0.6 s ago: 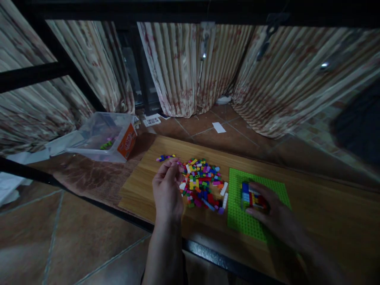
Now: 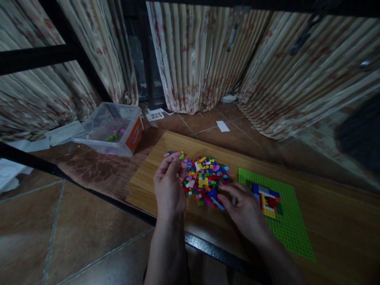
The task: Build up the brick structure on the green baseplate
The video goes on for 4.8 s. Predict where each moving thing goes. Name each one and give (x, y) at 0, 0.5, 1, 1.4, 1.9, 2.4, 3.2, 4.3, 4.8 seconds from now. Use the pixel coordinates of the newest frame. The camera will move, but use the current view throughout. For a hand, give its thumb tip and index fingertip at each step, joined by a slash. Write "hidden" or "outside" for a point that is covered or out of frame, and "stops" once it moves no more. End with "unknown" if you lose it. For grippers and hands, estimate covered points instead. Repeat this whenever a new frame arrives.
small dark purple brick: hidden (217, 190) (272, 198) (268, 199) (267, 199) (276, 202) (275, 203) hidden hidden
left hand: (181, 157)/(182, 154) (187, 157)/(186, 154) (200, 159)/(198, 155) (205, 159)/(202, 156) (205, 161)/(204, 158) (205, 161)/(204, 158) (210, 161)/(208, 159) (155, 158)/(152, 159) (136, 163)/(135, 160)
right hand: (221, 194)/(217, 189) (220, 190)/(216, 190) (279, 203)/(271, 199) (275, 204)/(266, 201) (271, 203)/(263, 202) (280, 201)/(276, 199) (275, 203)/(274, 202) (271, 200)/(270, 199) (219, 180)/(216, 178)

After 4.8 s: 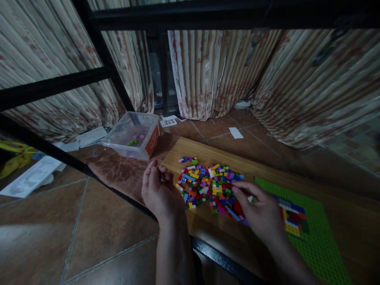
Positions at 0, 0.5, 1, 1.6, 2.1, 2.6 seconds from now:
small lime green brick: (194, 162) hidden hidden (270, 210) (284, 209) (279, 209)
left hand: (157, 166)/(156, 164) (163, 164)/(160, 162) (255, 186)/(249, 185) (293, 207)/(283, 193) (274, 196)/(270, 188) (280, 202)/(278, 193)
right hand: (235, 188)/(231, 186) (193, 161)/(192, 161) (249, 191)/(244, 187) (298, 220)/(289, 209) (307, 216)/(301, 208) (301, 215)/(295, 208)

